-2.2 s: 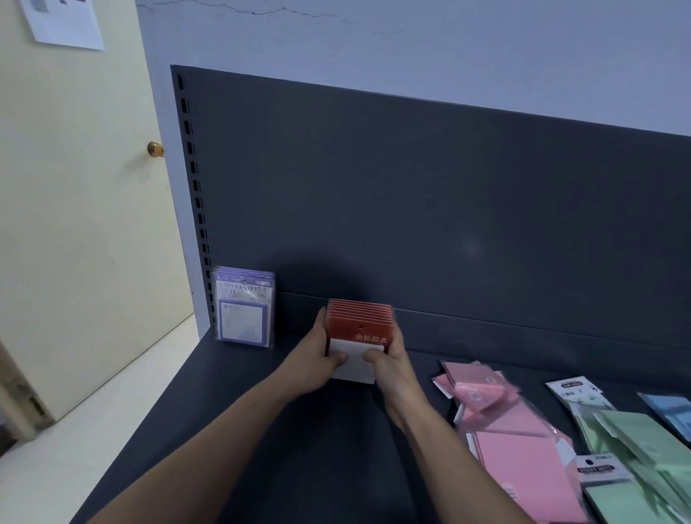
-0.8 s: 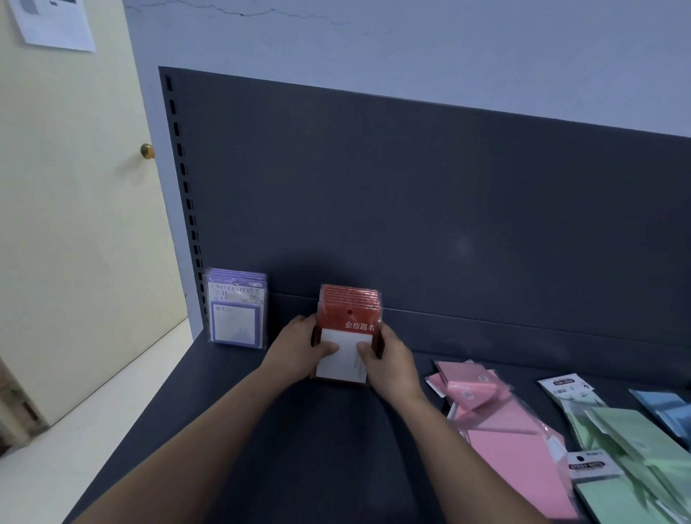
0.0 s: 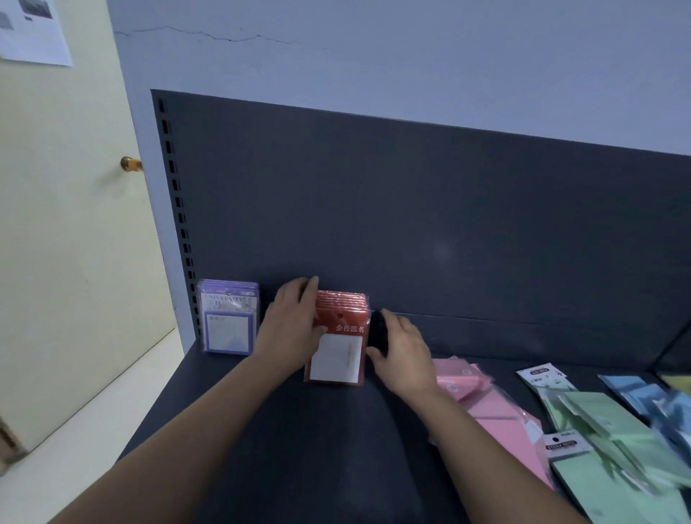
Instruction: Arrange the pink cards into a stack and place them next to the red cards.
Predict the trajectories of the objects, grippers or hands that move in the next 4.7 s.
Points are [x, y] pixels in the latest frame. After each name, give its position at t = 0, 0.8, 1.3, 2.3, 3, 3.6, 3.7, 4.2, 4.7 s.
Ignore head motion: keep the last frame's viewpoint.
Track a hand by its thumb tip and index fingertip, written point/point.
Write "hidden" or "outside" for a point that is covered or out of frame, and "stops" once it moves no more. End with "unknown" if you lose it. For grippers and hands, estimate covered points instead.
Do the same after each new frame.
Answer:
large pink card pack: [512, 445] [515, 462] [513, 480] [514, 381] [482, 340] [493, 313] [494, 311] [508, 313] [534, 319]
bunch of large pink card packs: hidden hidden hidden [495, 397] [494, 325] [465, 331] [466, 330] [460, 327] [461, 344]
left hand: [325, 319]/[311, 269] [439, 378]/[436, 377] [449, 403]/[434, 382] [441, 364]/[430, 365] [415, 342]/[418, 341] [438, 341]/[433, 330] [439, 344]/[432, 331] [447, 347]/[451, 333] [433, 309]/[450, 317]
right hand: [370, 345]/[385, 306] [484, 388]/[484, 391] [474, 406]/[465, 401] [497, 346]/[516, 364] [500, 350]/[506, 343] [462, 356]/[471, 350] [469, 345]/[476, 340] [480, 349]/[473, 339] [484, 345]/[487, 324]

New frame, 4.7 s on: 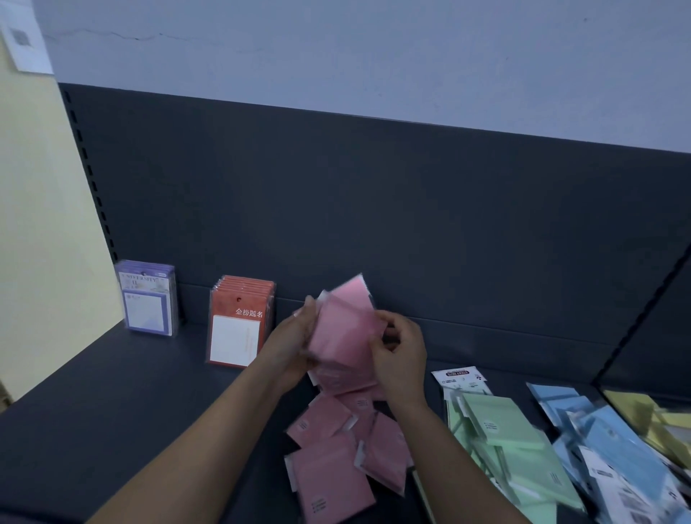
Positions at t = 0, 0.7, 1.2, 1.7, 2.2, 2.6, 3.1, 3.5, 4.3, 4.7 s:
bunch of large pink card packs: [343, 333] [350, 352] [378, 347] [396, 364] [374, 370] [377, 352] [357, 356] [372, 358] [385, 354] [379, 358]
large pink card pack: [343, 379] hidden hidden [337, 372] [306, 376] [318, 367] [348, 363] [368, 363] hidden hidden
large pink card pack: hidden hidden hidden hidden [346, 399] [346, 399] [346, 399] [346, 399] [339, 326] [337, 329]
left hand: [315, 295]/[338, 305] [335, 318]/[339, 319] [347, 311]/[351, 331] [339, 396]/[321, 355] [295, 357]/[307, 333] [305, 351]/[312, 356] [331, 347]/[339, 342] [316, 346]/[331, 337] [327, 337]/[330, 307] [334, 343]/[328, 332]
right hand: [373, 336]/[369, 313] [370, 328]/[376, 341] [379, 335]/[392, 331] [401, 351]/[409, 359] [380, 354]/[384, 357] [382, 340]/[385, 343] [384, 333]/[366, 348] [375, 357]/[385, 349] [391, 350]/[395, 350] [387, 343]/[382, 342]

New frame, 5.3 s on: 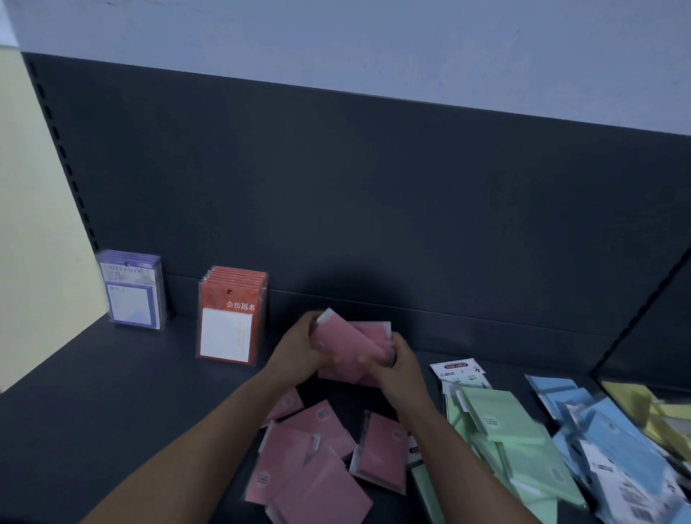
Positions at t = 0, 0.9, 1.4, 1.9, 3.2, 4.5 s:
bunch of large pink card packs: [357, 350] [355, 348] [347, 339] [348, 329] stops
square pink card pack: [322, 489] [322, 489] [322, 489] [322, 489] [322, 489] [338, 365]
left hand: [341, 362]/[327, 314] [325, 361]/[329, 321] [324, 351]/[323, 334] [326, 342]/[323, 335] [276, 412]/[275, 377] [297, 354]/[311, 351]
right hand: [361, 362]/[367, 343] [375, 364]/[378, 330] [378, 354]/[370, 347] [375, 340]/[372, 338] [323, 436]/[321, 400] [348, 376]/[360, 377]

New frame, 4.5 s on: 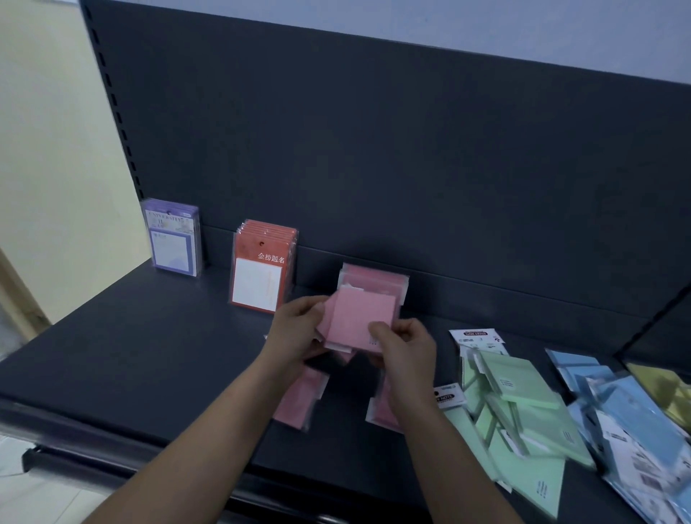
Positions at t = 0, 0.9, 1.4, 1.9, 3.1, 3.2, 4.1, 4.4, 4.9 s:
square pink card pack: [360, 320] [367, 328] [376, 321] [369, 307] [368, 296] stops
small pink card pack: hidden [306, 343] [317, 334] [327, 358] [330, 353] [331, 348] [349, 330] [361, 340] [359, 337]
small pink card pack: [383, 407] [383, 407] [383, 407] [383, 407] [395, 407] [392, 404] [358, 335] hidden hidden
small pink card pack: [301, 397] [301, 397] [301, 397] [301, 397] [301, 397] [301, 397] [301, 397] [302, 417] [310, 398]
left hand: [323, 304]/[336, 303] [302, 357]/[296, 332] [325, 333]/[330, 312] [350, 315]/[344, 308] [324, 367]/[317, 336] [325, 359]/[325, 335] [345, 320]/[351, 302] [319, 385]/[318, 347] [310, 396]/[308, 372]
right hand: [370, 328]/[380, 329] [370, 327]/[379, 315] [379, 325]/[388, 314] [373, 313]/[377, 304] [382, 404]/[383, 366] [376, 391]/[381, 366] [353, 319]/[374, 312] [353, 337]/[363, 322] [352, 333]/[362, 320]

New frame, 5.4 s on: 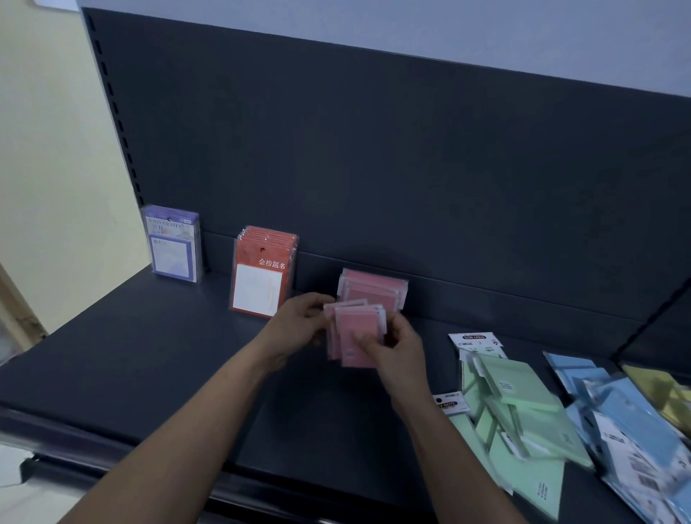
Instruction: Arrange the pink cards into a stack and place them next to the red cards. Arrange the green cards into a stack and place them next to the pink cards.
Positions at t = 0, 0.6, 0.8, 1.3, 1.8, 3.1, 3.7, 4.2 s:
small pink card pack: [360, 336] [370, 326] [365, 325] stops
left hand: [335, 314]/[340, 307] [355, 330]/[346, 301] [359, 334]/[356, 311] [360, 335]/[345, 286] [359, 333]/[356, 294] [350, 330]/[355, 302] [357, 312]/[350, 271] [469, 359]/[454, 341]
right hand: [354, 334]/[363, 319] [379, 334]/[382, 324] [374, 329]/[376, 323] [378, 342]/[390, 305] [368, 336]/[400, 306] [380, 344]/[377, 332] [388, 335]/[390, 319] [486, 346]/[495, 340]

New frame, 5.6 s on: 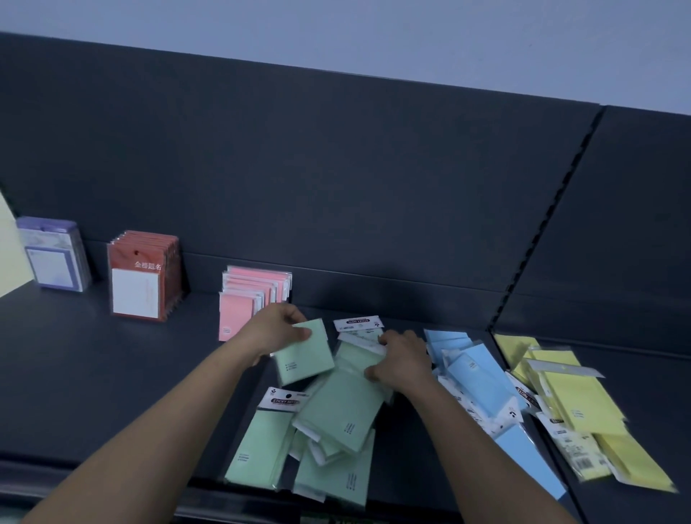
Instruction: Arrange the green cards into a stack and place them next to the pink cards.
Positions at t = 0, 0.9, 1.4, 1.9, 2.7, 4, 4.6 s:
small green card pack: [303, 351] [270, 358] stops
bunch of green card packs: [362, 354] [367, 343] [381, 317] [384, 324] [366, 311] [362, 347] [369, 345]
large green card pack: hidden hidden [334, 350] [339, 325] [359, 306] hidden hidden
large green card pack: [342, 408] [342, 408] [342, 408] [342, 408] [342, 408] [355, 351] [360, 350]
left hand: [308, 331]/[304, 331] [346, 366]/[329, 359] [346, 323]/[341, 319] [344, 291]/[344, 294] [332, 300]/[325, 299] [367, 335]/[359, 324] [353, 380]/[323, 367]
right hand: [364, 371]/[379, 340] [379, 327]/[383, 339] [403, 317]/[396, 317] [382, 298]/[385, 302] [386, 294]/[388, 302] [359, 336]/[371, 321] [379, 338]/[388, 322]

